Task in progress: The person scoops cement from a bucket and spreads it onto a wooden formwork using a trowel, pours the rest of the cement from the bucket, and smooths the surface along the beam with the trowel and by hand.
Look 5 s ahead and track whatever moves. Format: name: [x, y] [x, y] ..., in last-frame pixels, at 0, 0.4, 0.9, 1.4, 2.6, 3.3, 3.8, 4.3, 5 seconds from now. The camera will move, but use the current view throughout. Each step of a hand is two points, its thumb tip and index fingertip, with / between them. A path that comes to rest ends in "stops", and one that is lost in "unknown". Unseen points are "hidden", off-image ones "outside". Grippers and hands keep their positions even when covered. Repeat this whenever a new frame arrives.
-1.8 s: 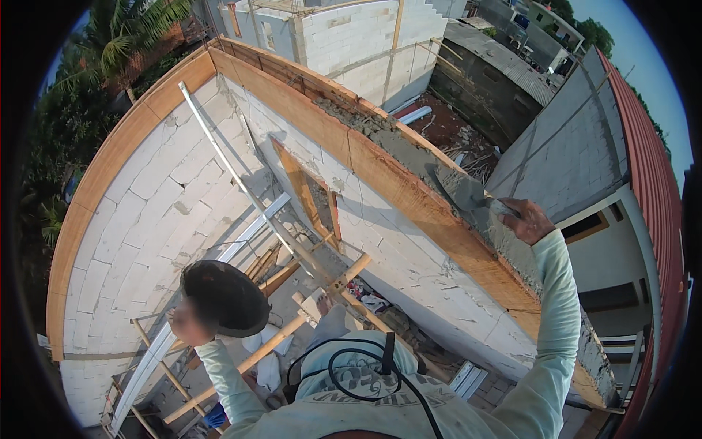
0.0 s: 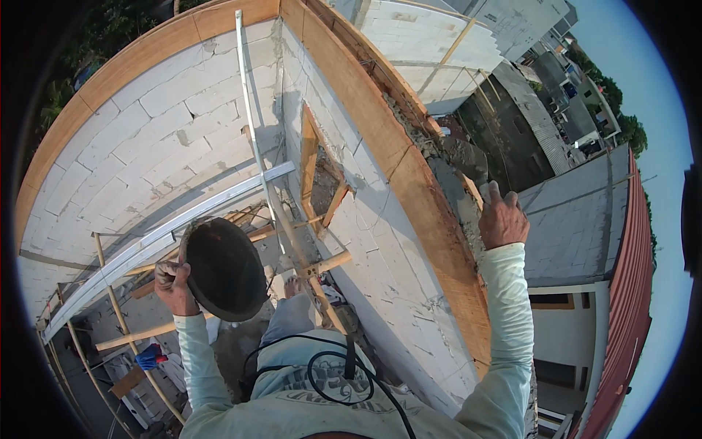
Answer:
steel trowel with wooden handle: [469, 162] [471, 153] [461, 142] [462, 136] [477, 155] [468, 154] [469, 147] [457, 162] [455, 174]
right hand: [490, 209]/[495, 183] [494, 190]/[493, 167] [488, 156]/[490, 148] [497, 152]/[497, 144] [496, 205]/[499, 180] [492, 202]/[494, 175] [498, 160]/[495, 148] [493, 188]/[489, 172] [494, 197]/[491, 175]

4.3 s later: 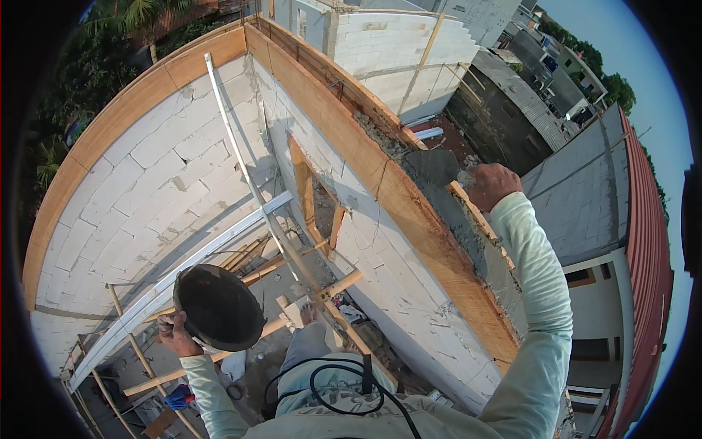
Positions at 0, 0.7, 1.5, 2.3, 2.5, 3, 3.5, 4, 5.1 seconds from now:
black cement bucket with wire handle: [219, 307] [218, 310] [223, 304] [287, 308] [351, 312] [459, 344] [508, 389] outside [294, 432]
steel trowel with wooden handle: [437, 168] [438, 180] [456, 209] [524, 365] [541, 387] [535, 368] [544, 405] outside outside
left hand: [180, 313]/[176, 321] [180, 315]/[177, 325] [183, 304]/[178, 315] [223, 293]/[210, 306] [289, 293]/[268, 300] [442, 311]/[424, 304] [509, 331]/[509, 317] [502, 380]/[515, 369] [515, 343]/[555, 323]
right hand: [477, 187]/[471, 171] [482, 196]/[475, 174] [482, 236]/[483, 225] [529, 388]/[542, 375] [531, 412]/[539, 403] [507, 401]/[511, 391] [515, 430]/[515, 417] outside outside

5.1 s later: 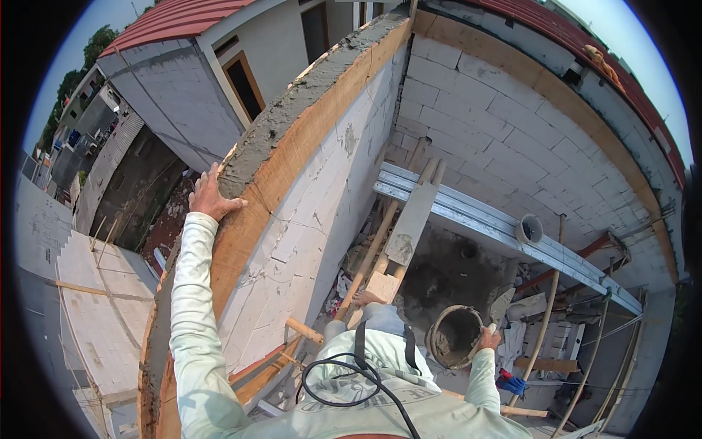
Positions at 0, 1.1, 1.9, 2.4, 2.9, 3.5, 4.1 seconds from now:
black cement bucket with wire handle: [456, 336] [457, 337] [478, 254] [486, 281] [497, 268] [505, 249] [493, 246]
steel trowel with wooden handle: [500, 307] [496, 312] [516, 236] [515, 266] [540, 262] [544, 254] [528, 258]
left hand: [244, 203]/[213, 159] [237, 207]/[212, 163] [232, 218]/[205, 177] [224, 175]/[194, 159] [329, 43]/[307, 25] [389, 41]/[379, 22] [434, 39]/[432, 23]
right hand: [484, 325]/[488, 327] [480, 325]/[482, 330] [504, 251]/[506, 258] [506, 274]/[507, 279] [527, 267]/[524, 275] [530, 255]/[528, 261] [514, 255]/[512, 259]

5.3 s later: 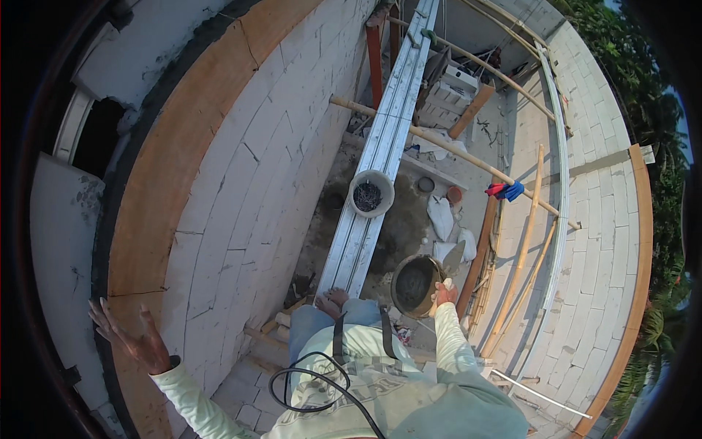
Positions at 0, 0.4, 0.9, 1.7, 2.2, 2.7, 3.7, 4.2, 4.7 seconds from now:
black cement bucket with wire handle: [418, 285] [417, 304] [413, 318] [421, 294] [447, 249] [445, 233] [419, 204] stops
steel trowel with wooden handle: [452, 261] [455, 289] [450, 304] [458, 281] [480, 245] [487, 217] [452, 226] [442, 234] [430, 230]
left hand: [135, 302]/[101, 296] [150, 279]/[119, 265] [153, 282]/[122, 267] [173, 190]/[148, 163] [176, 165]/[153, 141] [171, 172]/[154, 141] [173, 173]/[154, 146] [174, 175]/[158, 146] [175, 169]/[161, 146]
right hand: [438, 282]/[443, 281] [439, 304]/[442, 305] [431, 316]/[437, 318] [440, 293]/[444, 295] [463, 253]/[466, 258] [471, 228]/[473, 231] [443, 242]/[446, 245] [439, 252]/[443, 254] [428, 252]/[432, 254]

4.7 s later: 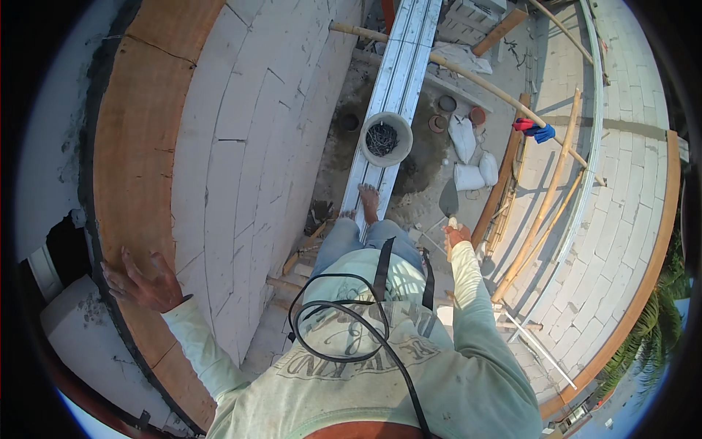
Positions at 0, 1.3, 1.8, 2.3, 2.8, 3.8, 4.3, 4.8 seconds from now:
steel trowel with wooden handle: [449, 201] [405, 309] [419, 306] [406, 316] [415, 310] hidden hidden hidden
left hand: [147, 248]/[122, 243] [142, 206]/[124, 206] [143, 209]/[124, 211] [144, 212]/[128, 218] [149, 214]/[130, 219] [145, 223]/[129, 230] stops
right hand: [444, 226]/[448, 227] [391, 318]/[394, 321] [403, 317]/[407, 318] [389, 327]/[391, 319] [402, 317]/[399, 315] [397, 316]/[399, 311] [406, 302]/[408, 297] [411, 293]/[413, 287]

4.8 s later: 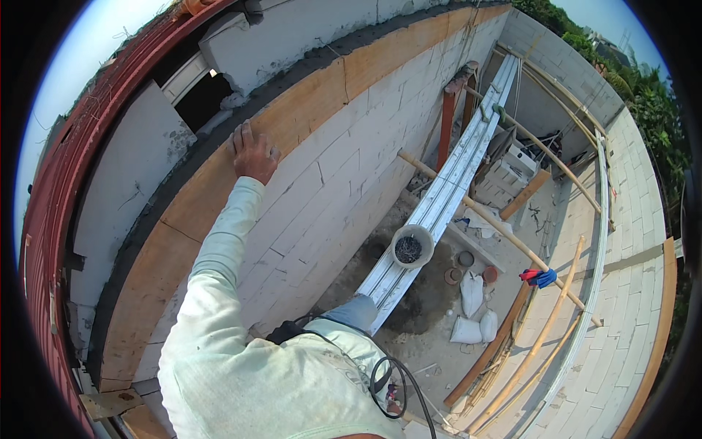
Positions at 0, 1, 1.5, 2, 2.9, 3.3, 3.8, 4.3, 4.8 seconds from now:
steel trowel with wooden handle: hidden [407, 383] [409, 381] [410, 382] [408, 376] [403, 374] [402, 374] [395, 372] [398, 368]
left hand: [273, 146]/[263, 136] [307, 88]/[306, 64] [304, 90]/[305, 69] stops
right hand: [394, 383]/[397, 380] [381, 391]/[385, 389] [391, 382]/[385, 379] [395, 386]/[392, 385] [386, 380]/[389, 379] [383, 379]/[384, 378] [380, 372]/[384, 381] [381, 371]/[376, 379] [381, 366]/[381, 377]

